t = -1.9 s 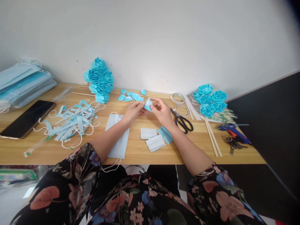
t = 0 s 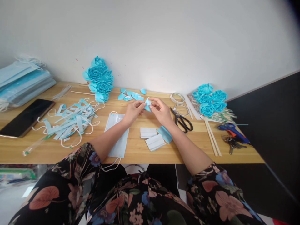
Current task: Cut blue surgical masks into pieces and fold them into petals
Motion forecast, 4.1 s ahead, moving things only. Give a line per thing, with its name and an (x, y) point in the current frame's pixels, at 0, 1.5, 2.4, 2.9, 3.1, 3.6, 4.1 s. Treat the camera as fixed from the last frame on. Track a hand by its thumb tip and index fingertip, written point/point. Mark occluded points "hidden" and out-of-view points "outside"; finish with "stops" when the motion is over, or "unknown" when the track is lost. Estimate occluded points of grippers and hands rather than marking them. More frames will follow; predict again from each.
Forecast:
right hand: (150, 106)/(148, 100) (152, 105)/(152, 96) (150, 107)/(149, 98) (152, 105)/(151, 96) (152, 107)/(149, 99) (148, 108)/(147, 108) (148, 109)/(146, 106)

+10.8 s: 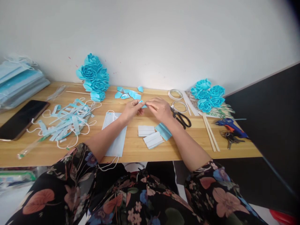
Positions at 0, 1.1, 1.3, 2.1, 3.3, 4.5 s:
right hand: (148, 104)/(143, 105) (148, 101)/(149, 105) (148, 103)/(148, 105) (147, 104)/(148, 106) (153, 97)/(154, 100) (149, 105)/(150, 107)

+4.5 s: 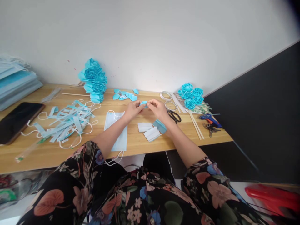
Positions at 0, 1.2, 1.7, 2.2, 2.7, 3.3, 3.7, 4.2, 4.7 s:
right hand: (147, 104)/(147, 106) (150, 99)/(148, 99) (145, 103)/(145, 103) (148, 105)/(145, 101) (148, 105)/(146, 106) (149, 105)/(144, 104) (149, 105)/(143, 105) (149, 102)/(147, 105) (150, 102)/(149, 105)

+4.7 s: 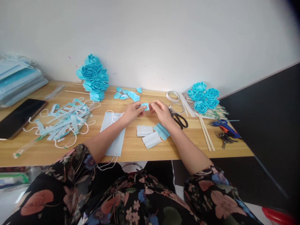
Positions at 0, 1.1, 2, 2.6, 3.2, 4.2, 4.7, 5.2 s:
right hand: (151, 103)/(150, 107) (151, 104)/(148, 104) (148, 108)/(149, 109) (147, 109)/(147, 109) (147, 108)/(148, 109) (173, 108)/(170, 110) (173, 106)/(170, 106) (152, 105)/(148, 106)

